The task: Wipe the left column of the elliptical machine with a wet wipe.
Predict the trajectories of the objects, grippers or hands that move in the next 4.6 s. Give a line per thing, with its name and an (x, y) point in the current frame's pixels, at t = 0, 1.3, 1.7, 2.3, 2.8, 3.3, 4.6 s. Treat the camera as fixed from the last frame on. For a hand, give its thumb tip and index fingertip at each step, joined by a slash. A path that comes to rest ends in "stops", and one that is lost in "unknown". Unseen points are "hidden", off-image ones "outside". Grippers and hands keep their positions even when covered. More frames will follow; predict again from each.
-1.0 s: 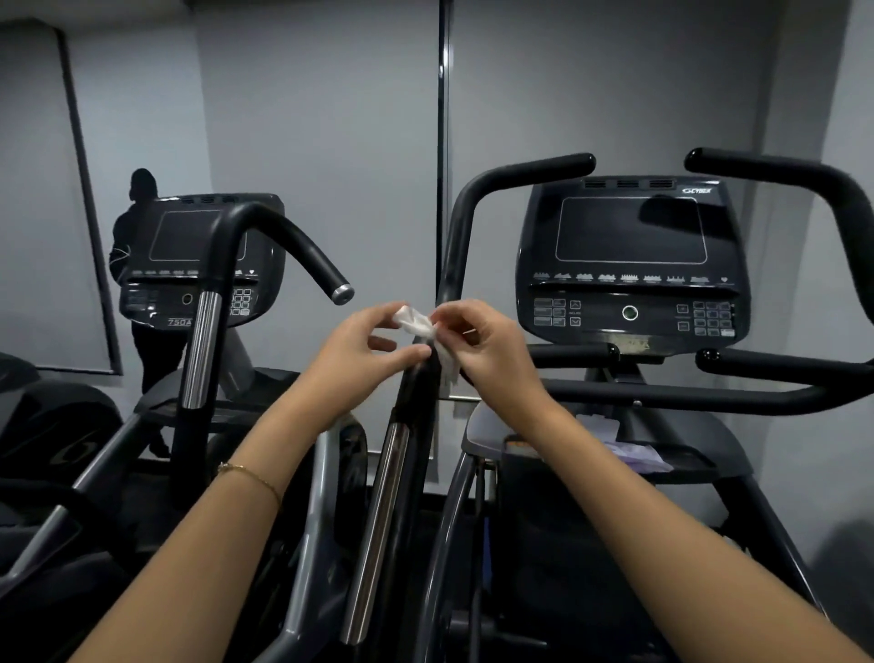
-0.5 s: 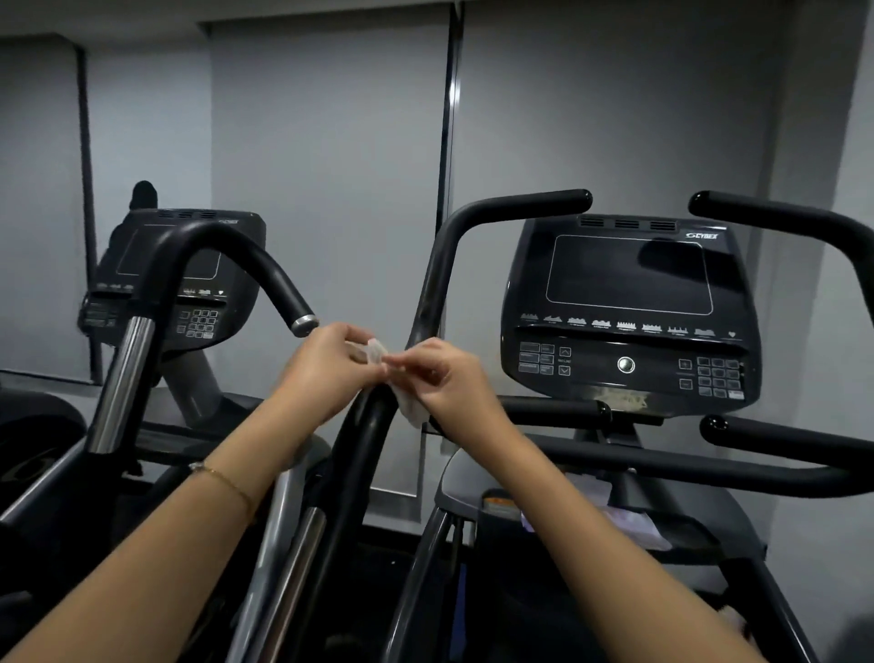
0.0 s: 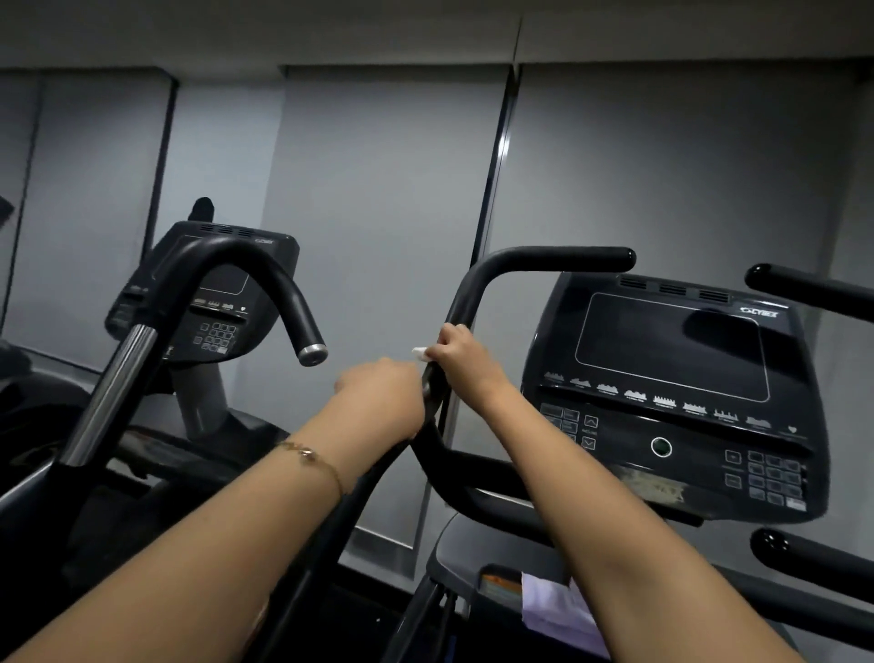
white wet wipe: (422, 353) (432, 334) (454, 295) (529, 237) (573, 239) (614, 241) (492, 250)
left hand: (407, 411)/(402, 398) (444, 372)/(439, 359) (440, 380)/(452, 330) (440, 384)/(452, 338) (438, 383)/(449, 338) (438, 381)/(447, 347) (441, 382)/(453, 336)
right hand: (429, 359)/(433, 355) (437, 334)/(440, 327) (481, 298)/(455, 284) (548, 241)/(540, 231) (581, 251)/(580, 234) (616, 238)/(619, 236) (509, 259)/(489, 236)

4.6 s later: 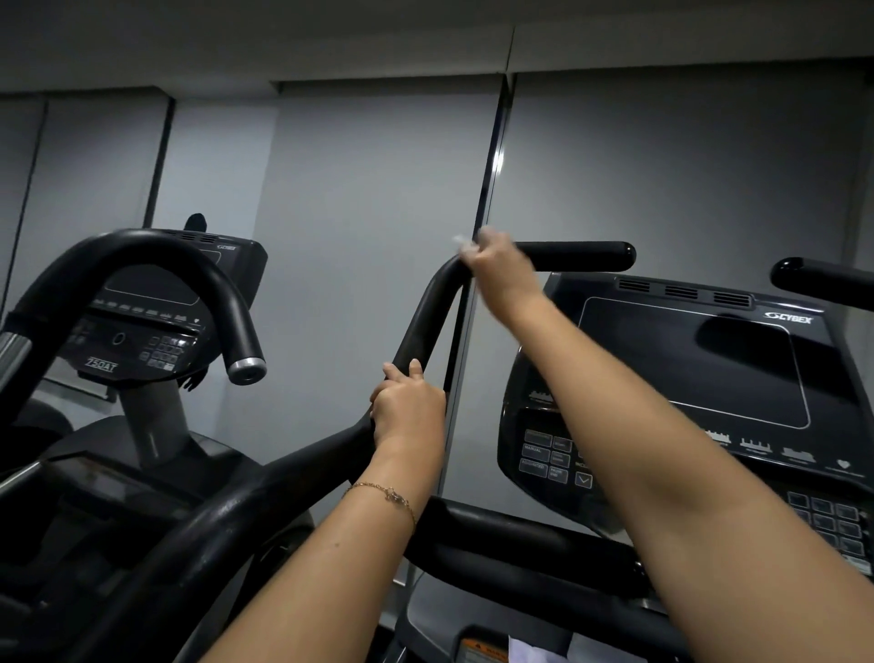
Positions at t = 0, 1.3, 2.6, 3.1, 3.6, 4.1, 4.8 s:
white wet wipe: (464, 246) (502, 236) (513, 272) (452, 271) (401, 388) (308, 493) outside
left hand: (396, 405)/(413, 348) (398, 403)/(416, 352) (396, 404)/(417, 354) (398, 404)/(420, 358) (382, 445)/(386, 422) (241, 514)/(226, 482) outside
right hand: (483, 256)/(460, 231) (519, 241)/(511, 224) (516, 284)/(515, 270) (466, 289)/(470, 277) (444, 363)/(444, 382) (338, 480)/(328, 446) outside

